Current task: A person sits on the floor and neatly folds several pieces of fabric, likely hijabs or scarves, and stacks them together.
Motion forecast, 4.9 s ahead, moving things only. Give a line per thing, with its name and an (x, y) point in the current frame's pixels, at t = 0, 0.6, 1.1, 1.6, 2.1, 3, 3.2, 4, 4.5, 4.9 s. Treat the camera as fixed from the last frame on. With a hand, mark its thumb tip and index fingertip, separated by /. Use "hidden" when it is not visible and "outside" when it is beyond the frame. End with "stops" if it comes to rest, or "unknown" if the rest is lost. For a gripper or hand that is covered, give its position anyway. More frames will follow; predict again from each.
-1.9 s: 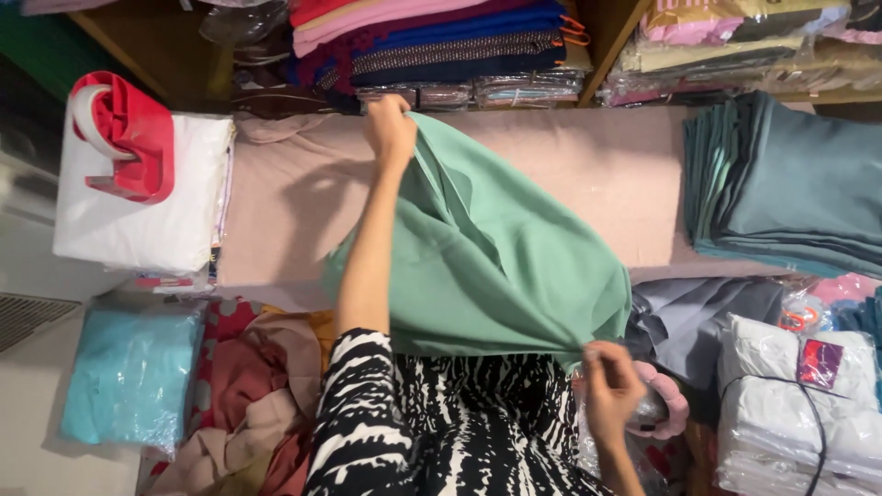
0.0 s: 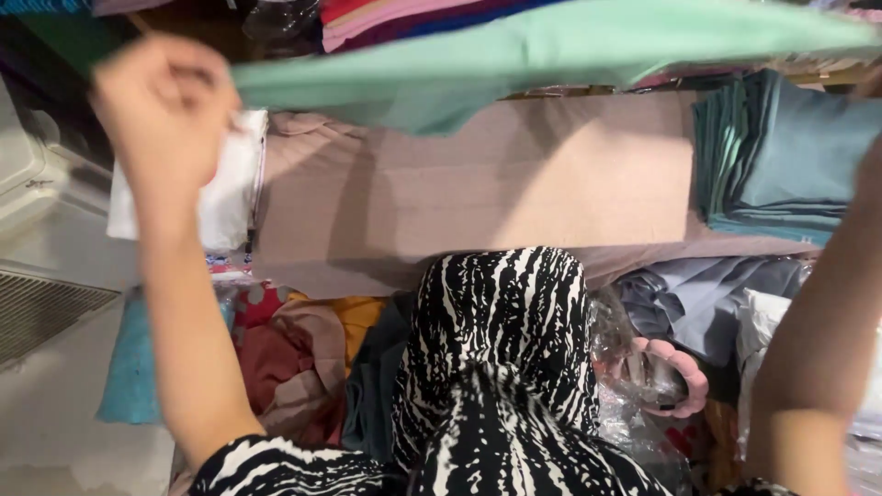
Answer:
mint green scarf: (524, 55) (500, 218) (501, 256) (519, 193) (540, 115) (505, 247) (503, 256) (502, 254) (509, 272) (511, 271)
left hand: (226, 83)/(221, 67) (335, 338)/(338, 325) (293, 371)/(293, 355) unknown

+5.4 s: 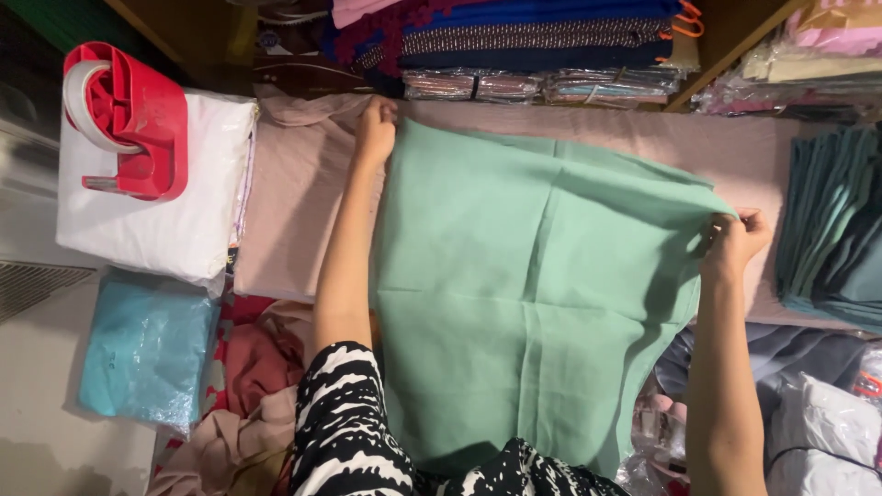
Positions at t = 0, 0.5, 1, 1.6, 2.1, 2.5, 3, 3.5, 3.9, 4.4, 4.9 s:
mint green scarf: (531, 296) (525, 303) (519, 306) (513, 308) (515, 299) (516, 288) (529, 281) (530, 289) (534, 298) (533, 318) (540, 283)
left hand: (384, 112)/(395, 108) (394, 128)/(399, 117) (397, 128)/(391, 118) (395, 135)/(383, 106) (362, 358)/(358, 352) (360, 373)/(369, 383) (384, 435)/(397, 426) (353, 437)/(370, 414) (328, 432)/(350, 418) (316, 459)/(322, 446) (327, 315)/(328, 299)
right hand: (723, 217)/(733, 214) (717, 188)/(726, 176) (685, 183)/(711, 193) (693, 178)/(721, 158) (666, 366)/(668, 368) (643, 405)/(641, 407) (677, 442)/(673, 432) (709, 467)/(693, 421) (758, 451)/(762, 437) (778, 471)/(783, 453) (790, 358)/(790, 348)

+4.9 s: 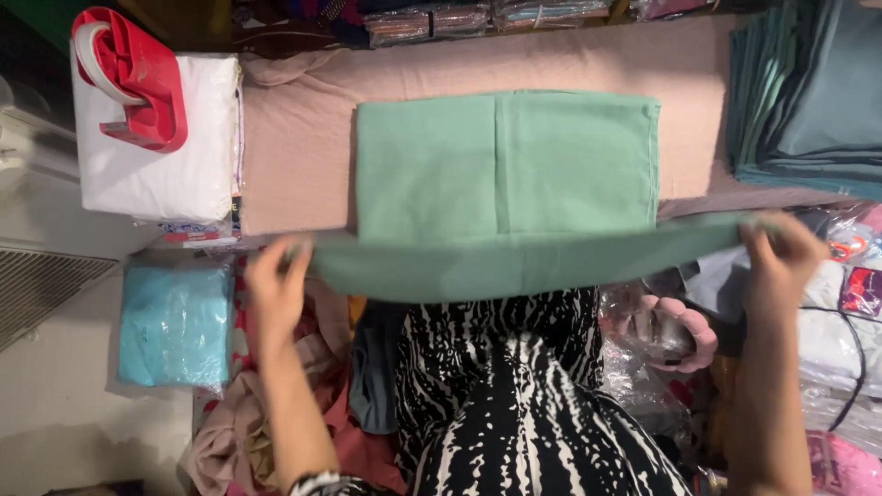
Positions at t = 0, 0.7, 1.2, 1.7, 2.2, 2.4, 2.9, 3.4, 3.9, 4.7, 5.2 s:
left hand: (309, 252)/(309, 238) (354, 131)/(350, 142) (362, 166)/(326, 154) (355, 259)/(355, 266) (344, 269)/(336, 268) (337, 275)/(341, 275) (334, 271)/(339, 278) (343, 215)/(342, 216) (364, 172)/(351, 179) (349, 177)/(325, 179) (355, 247)/(346, 252)
right hand: (745, 232)/(745, 223) (647, 130)/(654, 138) (656, 157)/(693, 146) (645, 257)/(627, 263) (659, 257)/(680, 254) (660, 261)/(679, 261) (673, 259)/(684, 263) (645, 193)/(660, 197) (652, 167)/(669, 164) (662, 189)/(695, 181) (650, 232)/(638, 236)

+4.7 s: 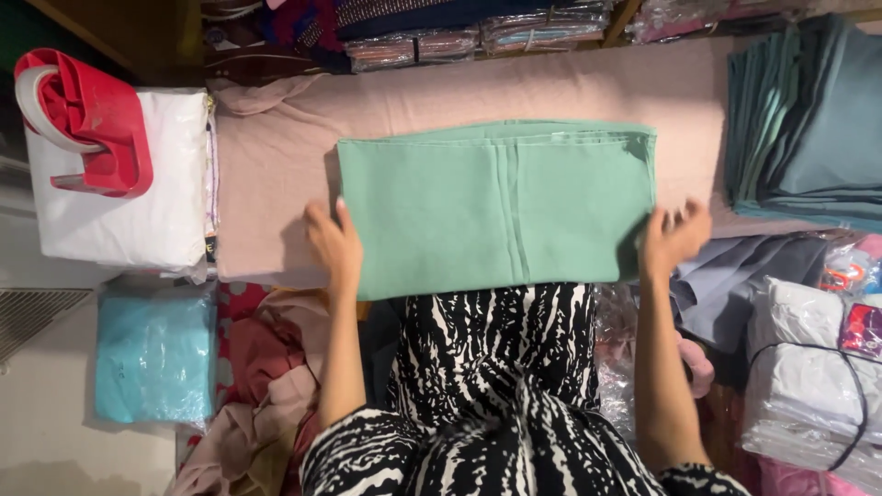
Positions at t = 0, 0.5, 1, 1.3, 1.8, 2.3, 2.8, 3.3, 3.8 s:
mint green scarf: (499, 209) (493, 217) (520, 237) (469, 237) (448, 231) (440, 224) (438, 225) (434, 231) (433, 223)
left hand: (341, 201)/(317, 203) (349, 269)/(341, 273) (364, 309)/(361, 317) (384, 255)/(406, 254) (411, 208)/(401, 207) (384, 201)/(380, 199) (378, 199)/(346, 181) (356, 243)/(340, 246) (382, 293)/(388, 294)
right hand: (656, 205)/(688, 198) (645, 248)/(633, 251) (700, 238)/(701, 233) (531, 229)/(527, 220) (423, 309)/(411, 305) (387, 308)/(372, 309) (376, 309)/(374, 314) (379, 310)/(379, 317) (383, 336)/(373, 319)

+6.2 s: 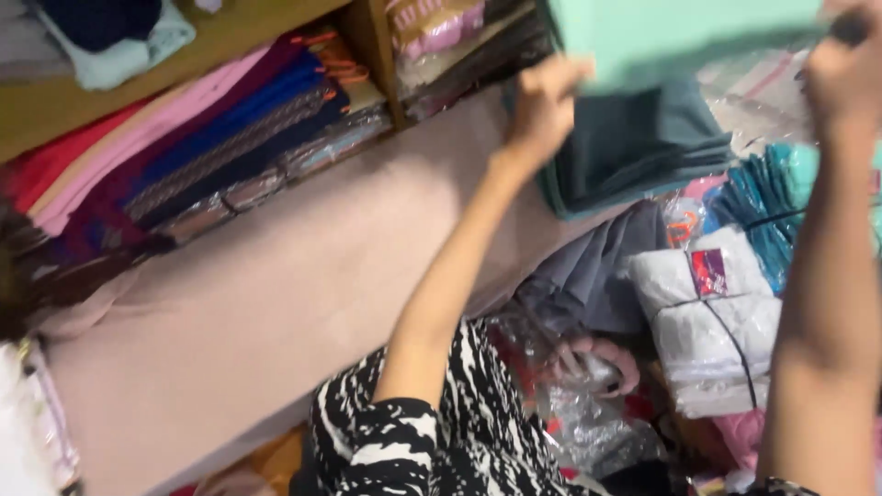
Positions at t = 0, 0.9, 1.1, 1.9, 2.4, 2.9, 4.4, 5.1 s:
mint green scarf: (689, 34) (663, 114) (649, 116) (671, 128) (677, 116) (661, 113) (671, 113) (671, 113)
left hand: (570, 95)/(590, 69) (591, 218)/(594, 214) (600, 230)/(599, 229) (567, 218)/(570, 205) (583, 208)/(574, 211) (572, 189)/(572, 224) (563, 196)/(578, 230) (508, 218)/(526, 234)
right hand: (814, 44)/(812, 47) (583, 94)/(599, 88) (570, 98)/(589, 81) (594, 75)/(603, 69) (602, 64)/(612, 63) (601, 56)/(595, 72) (595, 106)/(623, 75) (614, 134)/(623, 119)

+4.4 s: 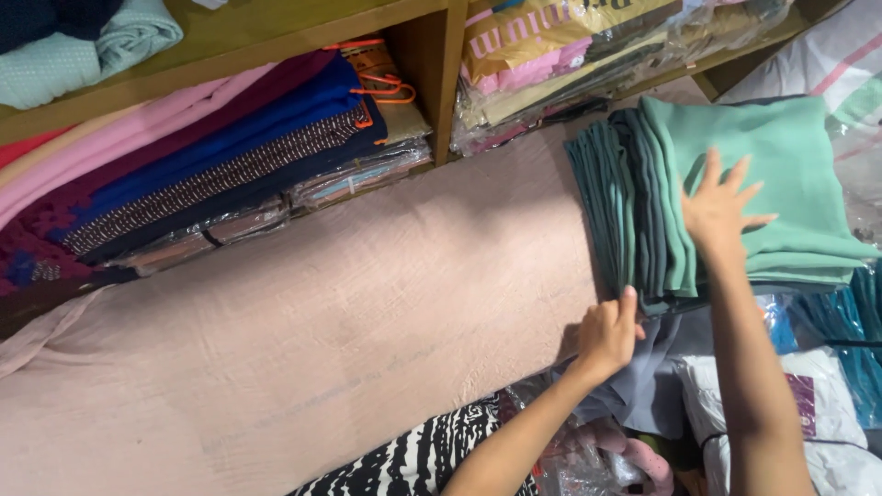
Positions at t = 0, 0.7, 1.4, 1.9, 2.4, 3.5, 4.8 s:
dark teal scarf: hidden hidden outside (323, 492) outside (417, 372) (402, 385)
left hand: (627, 289)/(638, 330) (556, 307)/(575, 327) outside outside outside (143, 495)/(154, 466) (267, 479)/(248, 466)
right hand: (677, 180)/(716, 147) (690, 211)/(701, 193) (347, 442)/(337, 417) outside outside (651, 236)/(624, 203) (375, 383)/(390, 409)

